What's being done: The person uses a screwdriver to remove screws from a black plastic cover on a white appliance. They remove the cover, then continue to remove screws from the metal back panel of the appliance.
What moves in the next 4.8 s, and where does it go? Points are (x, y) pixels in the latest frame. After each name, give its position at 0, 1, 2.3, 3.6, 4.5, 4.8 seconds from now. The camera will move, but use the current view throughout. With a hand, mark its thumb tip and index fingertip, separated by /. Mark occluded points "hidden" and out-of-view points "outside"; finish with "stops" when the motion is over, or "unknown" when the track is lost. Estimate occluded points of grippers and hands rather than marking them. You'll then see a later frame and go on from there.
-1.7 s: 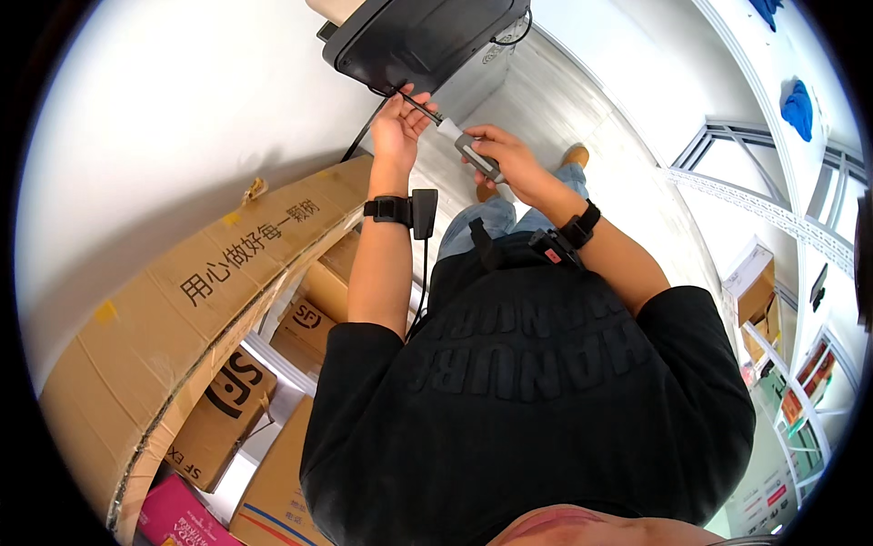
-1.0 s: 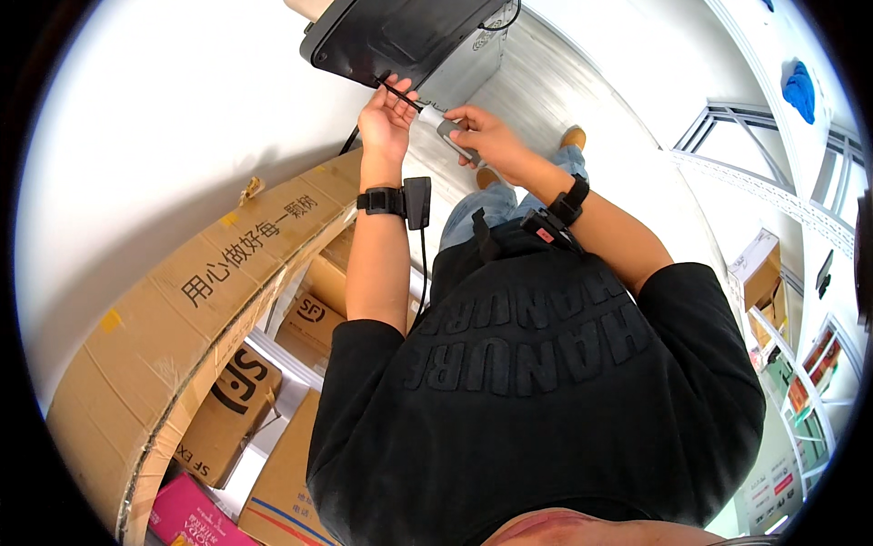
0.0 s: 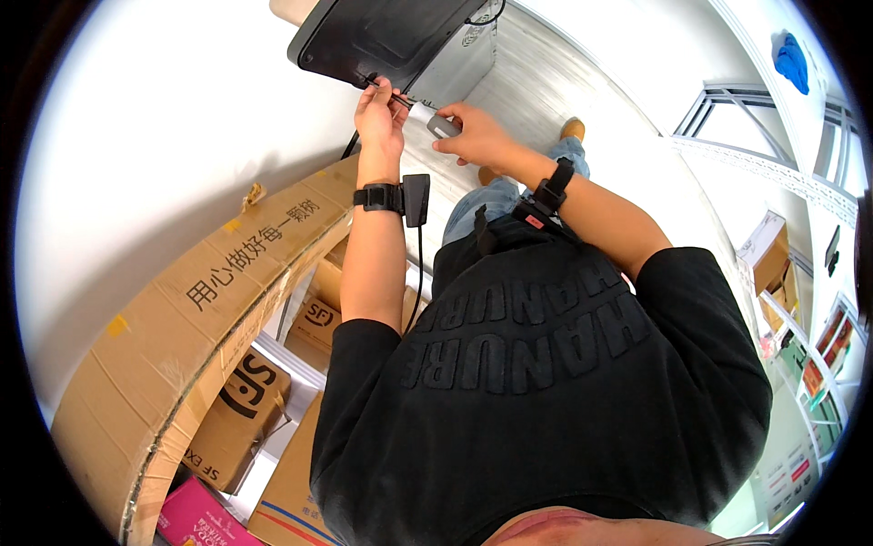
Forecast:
gray-handled screwdriver: (428, 117) (434, 122) (435, 119) (659, 88) (742, 30) (743, 28)
small metal screw: (368, 82) (368, 81) (371, 81) (616, 9) outside outside
left hand: (383, 82)/(384, 80) (381, 85)/(381, 79) (381, 82)/(383, 78) (605, 5)/(606, 9) outside outside
right hand: (434, 147)/(439, 120) (442, 128)/(438, 128) (438, 133)/(440, 127) (669, 101)/(658, 96) (749, 40)/(740, 36) (751, 37)/(742, 35)

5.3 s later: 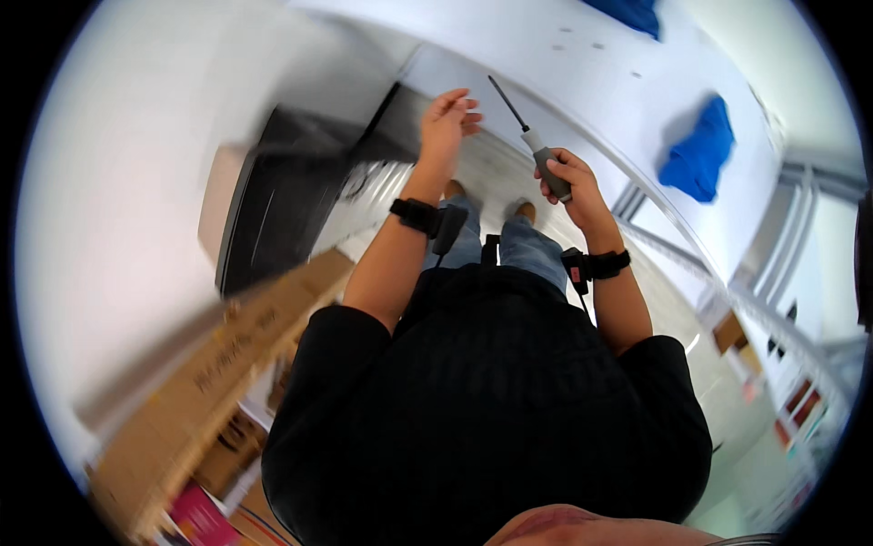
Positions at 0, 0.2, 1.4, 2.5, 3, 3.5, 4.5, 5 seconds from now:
gray-handled screwdriver: (539, 149) (464, 211) (355, 291) stops
left hand: (460, 99)/(467, 93) (394, 183)/(406, 171) (323, 262)/(327, 256) stops
right hand: (550, 159)/(541, 158) (474, 216)/(468, 216) (364, 294)/(364, 290) stops

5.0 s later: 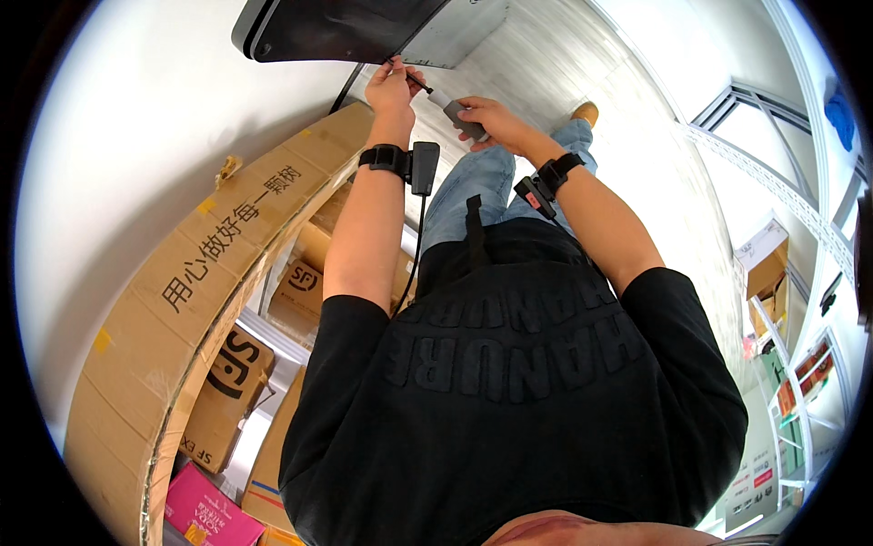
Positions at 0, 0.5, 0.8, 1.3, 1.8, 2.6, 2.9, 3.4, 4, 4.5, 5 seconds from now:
gray-handled screwdriver: (447, 105) (446, 105) (449, 107) (524, 105) (728, 99) (775, 61) (777, 66) (781, 67) (641, 45) (580, 35) (578, 28)
small metal screw: (391, 59) (391, 57) (387, 57) (442, 51) outside outside outside outside outside hidden hidden
left hand: (400, 60)/(401, 59) (398, 64)/(402, 58) (402, 66)/(400, 58) (442, 42)/(460, 35) outside/(710, 7) unknown
right hand: (455, 119)/(453, 108) (450, 129)/(453, 112) (455, 132)/(456, 117) (534, 130)/(526, 113) (736, 125)/(719, 108) (782, 82)/(766, 62) (784, 85)/(767, 65) (788, 88)/(771, 69) (658, 64)/(650, 70) (607, 48)/(587, 39) (604, 42)/(584, 28)

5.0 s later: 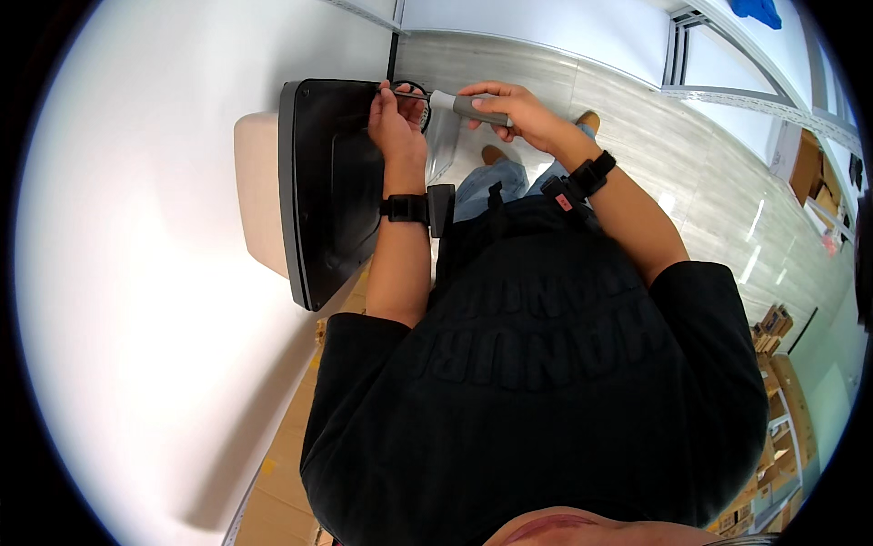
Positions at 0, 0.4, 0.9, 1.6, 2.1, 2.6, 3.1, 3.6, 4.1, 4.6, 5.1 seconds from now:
left hand: (383, 90)/(387, 82) (382, 86)/(386, 80) (380, 83)/(387, 79) (393, 76)/(399, 79) (395, 76)/(400, 80) (400, 76)/(405, 79) (397, 76)/(405, 77) stops
right hand: (476, 103)/(463, 95) (478, 98)/(463, 94) (469, 100)/(458, 83) (483, 84)/(471, 88) (475, 104)/(472, 78) (471, 108)/(465, 79) (465, 111)/(461, 87) (470, 114)/(464, 91) (469, 106)/(465, 101) (468, 110)/(463, 93) (468, 108)/(463, 84)

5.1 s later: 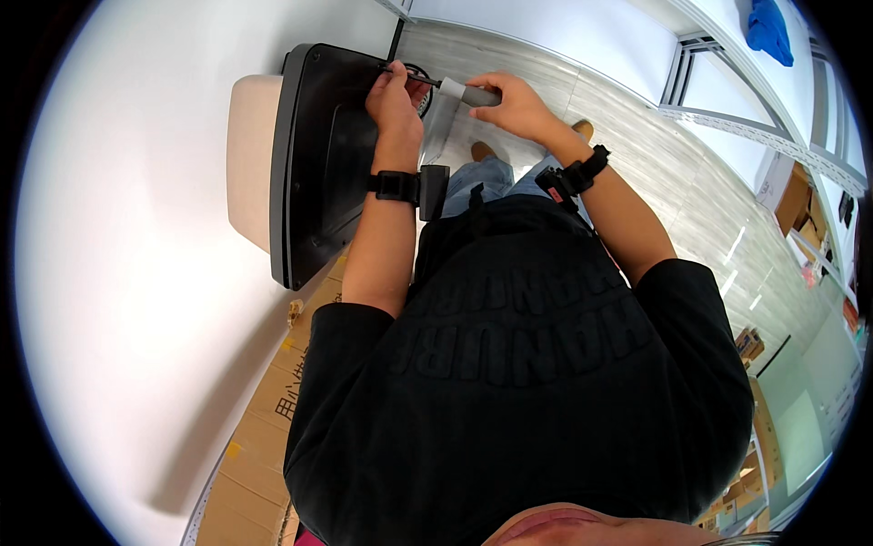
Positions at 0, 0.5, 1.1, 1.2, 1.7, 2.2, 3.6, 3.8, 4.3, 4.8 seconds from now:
gray-handled screwdriver: (462, 91) (460, 94) (465, 93) (466, 93) (482, 98) (547, 85) (724, 26) (725, 23) outside (437, 81)
small metal screw: (383, 67) (383, 66) (382, 67) (382, 66) (384, 66) (458, 30) outside outside hidden hidden
left hand: (396, 62)/(403, 67) (392, 69)/(397, 61) (392, 70)/(397, 61) (392, 70)/(397, 61) (379, 70)/(403, 60) (450, 24)/(460, 22) outside outside outside (309, 274)/(298, 275)
right hand: (470, 107)/(467, 83) (472, 101)/(463, 91) (477, 99)/(466, 92) (479, 99)/(468, 92) (496, 103)/(484, 95) (567, 92)/(551, 83) (736, 39)/(718, 29) (736, 38)/(719, 27) (671, 4)/(658, 0) (430, 104)/(420, 90)

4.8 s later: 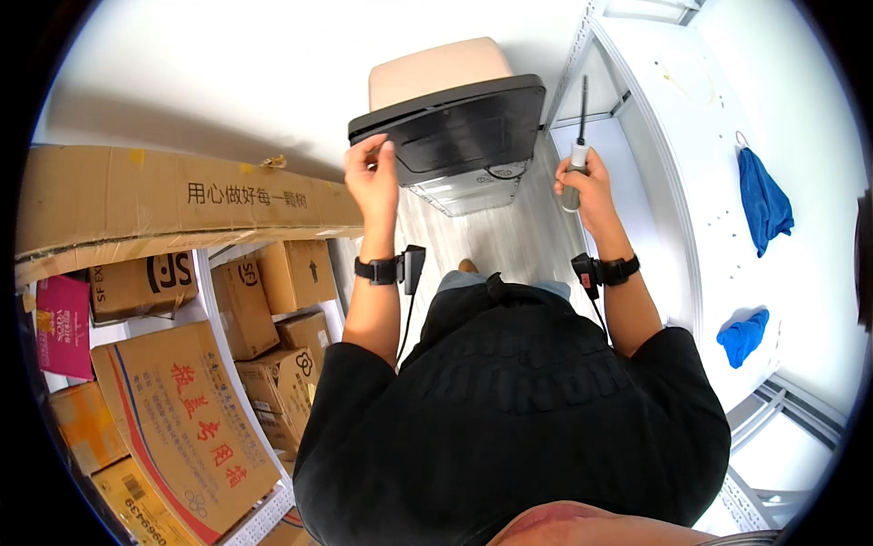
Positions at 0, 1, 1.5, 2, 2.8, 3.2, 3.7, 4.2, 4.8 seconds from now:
gray-handled screwdriver: (577, 164) (511, 113) (559, 113) (579, 130) (715, 183) (764, 204) (773, 195) (758, 178) (749, 171)
black plastic cover: (457, 134) (461, 139) (461, 146) (474, 153) (580, 137) (667, 89) (718, 103) (708, 101) (702, 97)
left hand: (389, 143)/(383, 135) (368, 154)/(374, 147) (368, 155)/(374, 148) (395, 177)/(393, 176) (487, 115)/(493, 110) (597, 50)/(604, 53) (675, 103)/(654, 68) (664, 104)/(663, 82) (661, 93)/(659, 76)
right hand: (562, 167)/(564, 157) (501, 122)/(511, 102) (545, 119)/(562, 100) (554, 129)/(568, 115) (705, 164)/(714, 152) (759, 189)/(758, 184) (769, 178)/(765, 183) (753, 166)/(749, 170) (743, 161)/(741, 170)

